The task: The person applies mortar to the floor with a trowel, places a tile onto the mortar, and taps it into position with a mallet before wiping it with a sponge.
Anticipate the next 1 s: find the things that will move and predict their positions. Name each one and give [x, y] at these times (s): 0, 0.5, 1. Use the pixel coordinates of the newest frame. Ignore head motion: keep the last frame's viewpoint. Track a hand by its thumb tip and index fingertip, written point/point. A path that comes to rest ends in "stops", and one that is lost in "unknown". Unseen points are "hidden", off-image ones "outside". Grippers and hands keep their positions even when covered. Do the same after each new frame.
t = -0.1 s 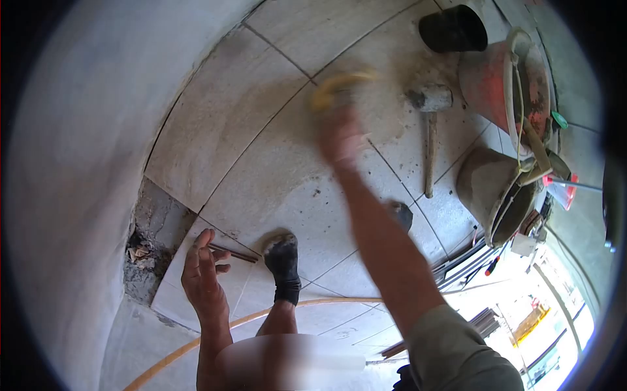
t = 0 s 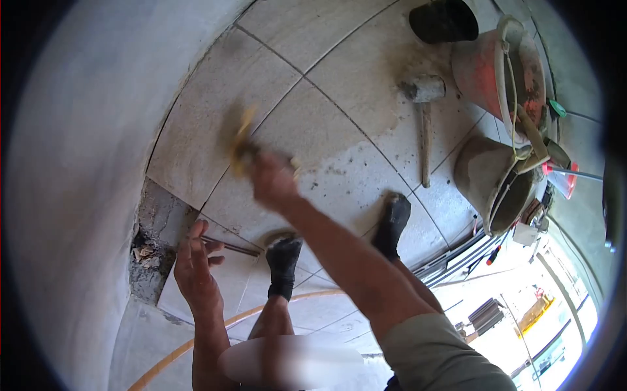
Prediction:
dirty yellow sponge: [247, 149] [373, 164] [234, 288]
left hand: [197, 242]/[200, 226] [207, 272]/[214, 259] [260, 390]/[244, 346]
right hand: [258, 178]/[254, 169] [355, 180]/[365, 165] [251, 308]/[243, 294]

